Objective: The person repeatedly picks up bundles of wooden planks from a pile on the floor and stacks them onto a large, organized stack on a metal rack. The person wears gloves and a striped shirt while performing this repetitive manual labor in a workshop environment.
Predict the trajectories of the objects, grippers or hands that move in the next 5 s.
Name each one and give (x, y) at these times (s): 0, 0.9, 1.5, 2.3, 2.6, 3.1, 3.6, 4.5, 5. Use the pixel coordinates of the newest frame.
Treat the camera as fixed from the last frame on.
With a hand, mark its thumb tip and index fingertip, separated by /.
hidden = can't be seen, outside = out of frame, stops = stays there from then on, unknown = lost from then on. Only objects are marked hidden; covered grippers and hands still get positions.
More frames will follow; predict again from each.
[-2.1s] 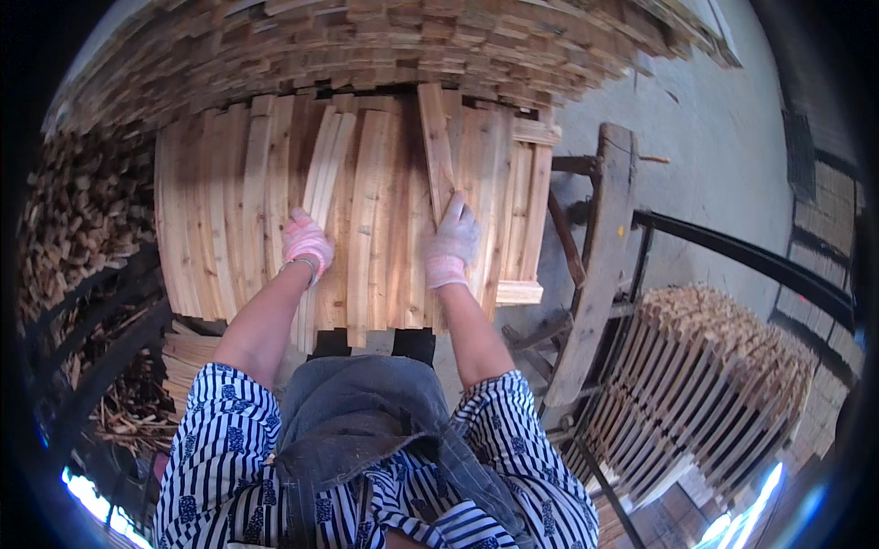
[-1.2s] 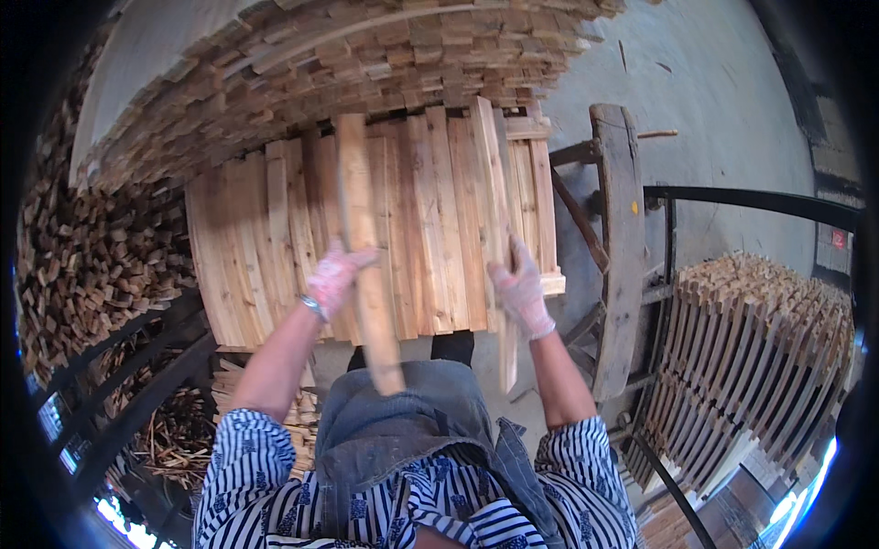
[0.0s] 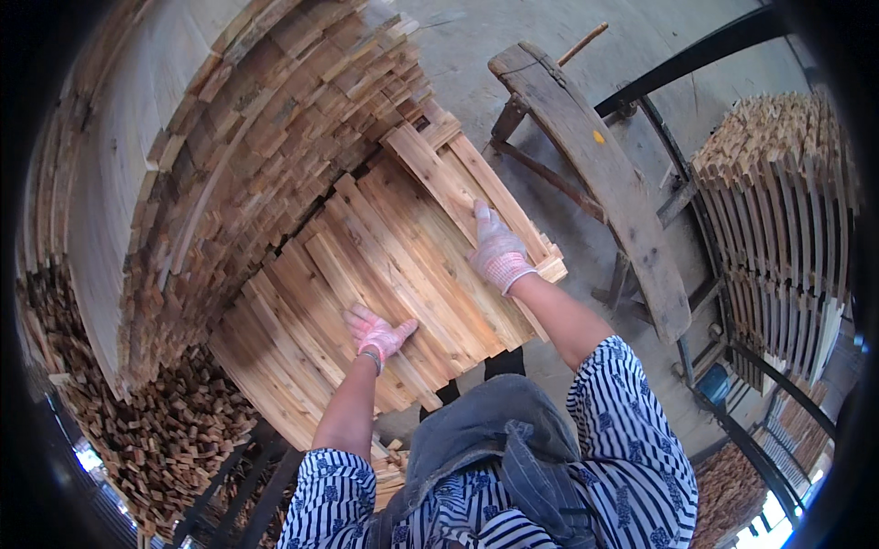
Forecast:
small bundle of wooden planks: (368, 316) (338, 352) (319, 374) stops
bundle of knotty wooden planks: (467, 222) (480, 222) (495, 216) (484, 232) stops
pair of pale wooden planks: hidden hidden hidden (351, 489) (351, 489) (351, 478) (347, 480) (339, 544) outside
pale wooden plank: hidden hidden hidden (344, 473) (344, 473) (344, 467) (343, 467) (335, 522) outside
right hand: (470, 253)/(483, 206) (489, 217)/(505, 202) (498, 207)/(512, 184) (414, 489)/(413, 476) (392, 469)/(378, 451) (374, 459)/(371, 436) (377, 459)/(364, 441) (379, 539)/(369, 504) outside/(348, 545)

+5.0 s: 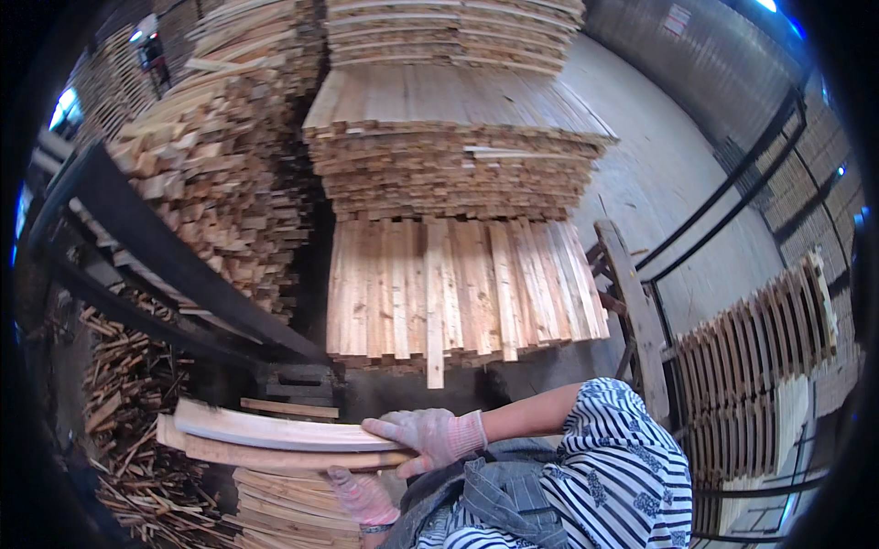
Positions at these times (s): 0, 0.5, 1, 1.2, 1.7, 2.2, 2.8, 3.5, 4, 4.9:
small bundle of wooden planks: (434, 302) (434, 302) (434, 302) (434, 302) (434, 302) (414, 301) (420, 307) (480, 263) (568, 310) (539, 374)
pair of pale wooden planks: (282, 450) (501, 268) (486, 309) (464, 332) (473, 298) (425, 284) (433, 282) (479, 250) (451, 250) (390, 368)
pale wooden plank: (295, 430) (517, 265) (601, 271) (585, 271) stops
narrow wooden plank: (503, 288) (503, 288) (503, 288) (503, 288) (503, 288) (498, 286) (474, 284) (504, 271) (580, 307) (546, 370)
left hand: (325, 474)/(321, 448) (497, 283)/(477, 286) (497, 310)/(477, 315) (478, 331)/(460, 336) (490, 302)/(466, 308) (430, 308)/(405, 304) (439, 305)/(426, 306) (491, 303)/(478, 288) (471, 289)/(457, 282) (399, 364)/(400, 370)
right hand: (403, 473)/(369, 420) (529, 316)/(519, 284) (593, 299)/(597, 287) (579, 298)/(581, 287) (581, 280)/(586, 266) (486, 312)/(498, 292) (482, 315)/(483, 297) (488, 305)/(488, 276) (551, 316)/(545, 319) (542, 362)/(530, 368)

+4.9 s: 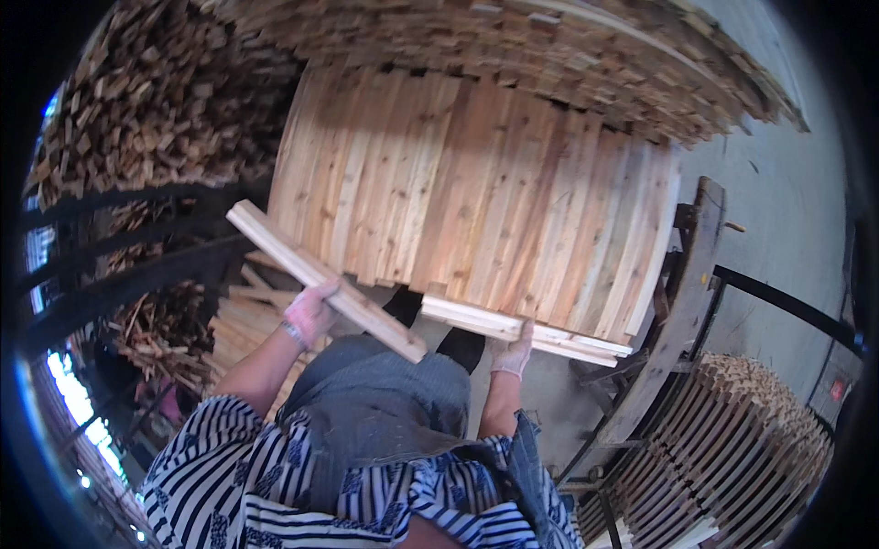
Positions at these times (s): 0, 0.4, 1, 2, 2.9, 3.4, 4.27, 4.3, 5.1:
small bundle of wooden planks: (522, 329) (561, 381) (614, 244) (453, 195) (641, 62) outside outside outside outside
pair of pale wooden planks: (324, 283) (349, 324) (328, 309) (413, 257) (187, 11) hidden hidden hidden hidden
narrow wooden plank: (522, 340) (567, 389) (626, 261) (482, 238) (698, 122) outside outside outside outside
left hand: (334, 280)/(341, 280) (358, 314)/(364, 313) (386, 289)/(378, 273) (471, 268)/(466, 227) (243, 92)/(228, 30) unknown
right hand: (529, 322)/(517, 314) (558, 376)/(566, 367) (579, 266)/(587, 265) (457, 260)/(459, 212) (689, 148)/(696, 99) outside (694, 7)/outside (697, 14)/outside (709, 2)/outside

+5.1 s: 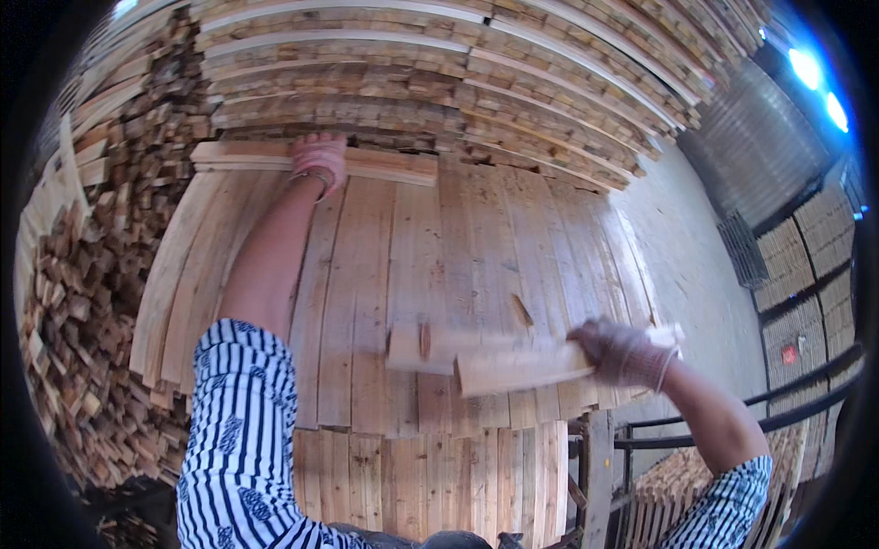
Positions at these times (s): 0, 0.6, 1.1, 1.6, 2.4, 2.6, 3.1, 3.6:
small bundle of wooden planks: (529, 347) (531, 221) (534, 206) (551, 214) (551, 214) (551, 214) (551, 214) hidden
pair of pale wooden planks: (316, 161) (318, 153) (328, 156) (325, 152) (297, 154) stops
narrow wooden plank: (566, 360) (556, 221) (551, 215) (551, 254) (537, 338) (511, 334) (419, 539) outside
left hand: (331, 167)/(335, 145) (328, 154)/(330, 139) (317, 161)/(321, 138) (315, 157)/(319, 136) (373, 229)/(355, 218) (348, 350)/(320, 306) outside outside
right hand: (592, 361)/(576, 340) (571, 247)/(557, 221) (547, 200)/(544, 191) (541, 272)/(538, 215) (530, 353)/(532, 311) (500, 342)/(500, 300) (520, 315)/(510, 287) outside

